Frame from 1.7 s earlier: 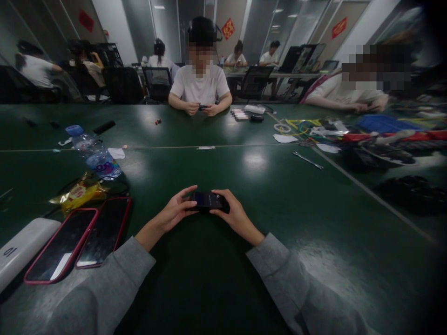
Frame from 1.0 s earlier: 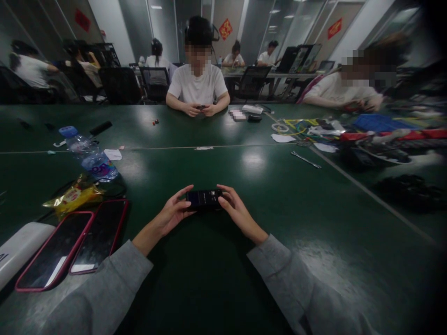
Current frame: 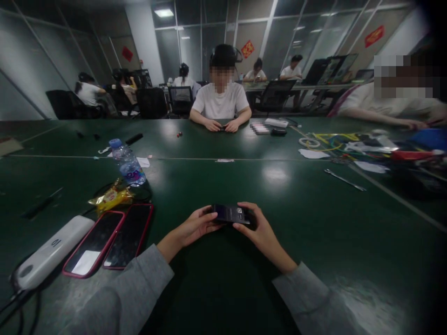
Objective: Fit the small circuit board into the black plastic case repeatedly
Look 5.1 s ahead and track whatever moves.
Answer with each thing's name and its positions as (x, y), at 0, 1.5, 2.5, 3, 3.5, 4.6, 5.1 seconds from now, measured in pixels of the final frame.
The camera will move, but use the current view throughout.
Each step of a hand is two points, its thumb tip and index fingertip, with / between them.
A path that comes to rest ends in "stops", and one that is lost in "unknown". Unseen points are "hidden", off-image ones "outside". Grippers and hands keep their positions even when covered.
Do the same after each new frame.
black plastic case: (231, 214) (261, 199) (253, 202) (237, 213) (235, 214) (233, 217) (234, 219)
left hand: (217, 213)/(219, 205) (227, 228)/(226, 214) (222, 227)/(221, 206) (221, 226)/(216, 200) (220, 225)/(214, 199) (225, 222)/(220, 203) (226, 226)/(223, 211)
right hand: (236, 223)/(239, 205) (261, 206)/(268, 195) (254, 211)/(260, 195) (239, 223)/(240, 202) (238, 223)/(238, 204) (237, 228)/(235, 208) (240, 227)/(239, 205)

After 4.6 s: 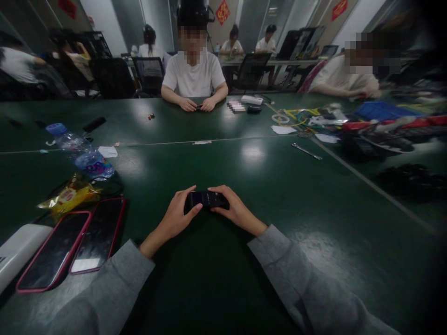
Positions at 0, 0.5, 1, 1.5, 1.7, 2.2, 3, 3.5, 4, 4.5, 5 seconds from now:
left hand: (200, 206)/(195, 187) (202, 209)/(199, 195) (202, 211)/(200, 194) (205, 221)/(202, 194) (205, 220)/(202, 193) (202, 212)/(200, 193) (199, 204)/(199, 190) (199, 202)/(199, 193) (193, 193)/(193, 189) (199, 206)/(193, 188) (195, 201)/(192, 184)
right hand: (212, 209)/(210, 190) (215, 208)/(213, 186) (223, 194)/(218, 184) (224, 196)/(222, 184) (225, 195)/(222, 184) (220, 198)/(215, 190) (222, 197)/(217, 192) (222, 195)/(217, 192) (208, 208)/(208, 188) stops

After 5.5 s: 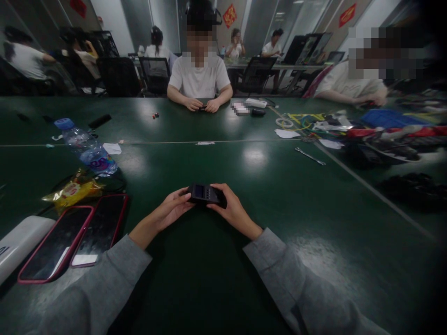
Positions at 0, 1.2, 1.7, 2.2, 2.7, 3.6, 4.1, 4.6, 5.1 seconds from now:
black plastic case: (207, 195) (205, 197) (206, 196) (212, 191) (234, 178) (232, 181) (229, 181) (213, 192) (210, 195)
left hand: (192, 195)/(196, 189) (194, 201)/(197, 190) (192, 194)/(197, 190) (190, 189)/(198, 190) (191, 193)/(196, 188) (193, 197)/(196, 188) (192, 196)/(196, 188) (192, 196)/(195, 190) (187, 187)/(196, 190)
right hand: (209, 206)/(210, 187) (209, 206)/(209, 188) (207, 207)/(208, 183) (212, 200)/(217, 182) (235, 185)/(242, 172) (232, 187)/(240, 173) (229, 189)/(236, 174) (213, 201)/(218, 182) (210, 205)/(213, 186)

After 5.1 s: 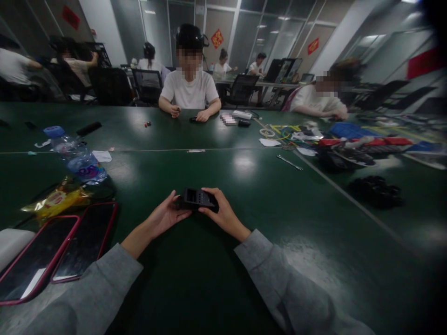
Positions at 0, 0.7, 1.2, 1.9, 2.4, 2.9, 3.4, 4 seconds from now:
black plastic case: (200, 199) (197, 204) stops
left hand: (178, 192)/(188, 195) (187, 203)/(189, 193) (187, 203)/(189, 192) (187, 202)/(189, 194) (187, 201)/(188, 193) (184, 211)/(181, 197) (109, 222)/(87, 208) (191, 221)/(180, 190)

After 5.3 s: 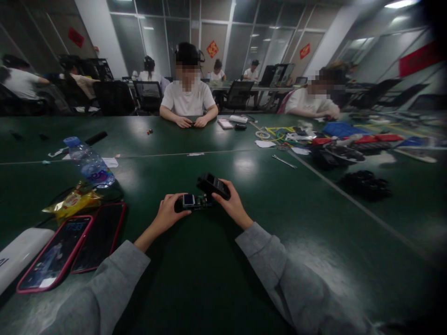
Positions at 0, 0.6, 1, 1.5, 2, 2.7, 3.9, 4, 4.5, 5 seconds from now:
black plastic case: (214, 186) (227, 183) (223, 185) (221, 187) (205, 195) (199, 196) stops
left hand: (189, 211)/(186, 195) (190, 210)/(185, 198) (190, 210)/(184, 197) (189, 208)/(184, 196) (188, 208)/(185, 198) (188, 207)/(185, 191) (188, 204)/(184, 189) (188, 204)/(183, 189) (187, 204)/(184, 189) (185, 201)/(187, 193)
right hand: (215, 194)/(219, 182) (225, 190)/(232, 181) (222, 193)/(227, 183) (220, 195)/(225, 184) (205, 205)/(207, 187) (200, 209)/(201, 190) (205, 197)/(202, 190) (206, 196)/(202, 191) (209, 197)/(204, 190) (210, 195)/(204, 191)

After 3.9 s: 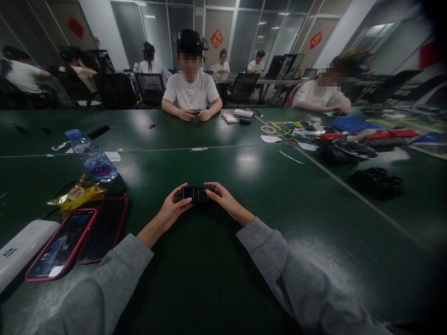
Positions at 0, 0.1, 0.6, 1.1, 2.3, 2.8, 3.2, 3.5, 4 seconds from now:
black plastic case: (197, 195) (197, 195) (198, 194) (199, 194) (200, 194) (206, 189) (220, 179) (218, 182) (205, 189)
left hand: (190, 199)/(186, 184) (190, 199)/(186, 184) (190, 199)/(186, 184) (188, 196)/(190, 188) (185, 189)/(191, 190) stops
right hand: (208, 192)/(205, 185) (208, 192)/(205, 186) (212, 192)/(207, 186) (213, 191)/(207, 186) (201, 203)/(202, 186) (206, 197)/(210, 181) (220, 184)/(227, 174) (219, 185)/(225, 176) (206, 196)/(209, 180)

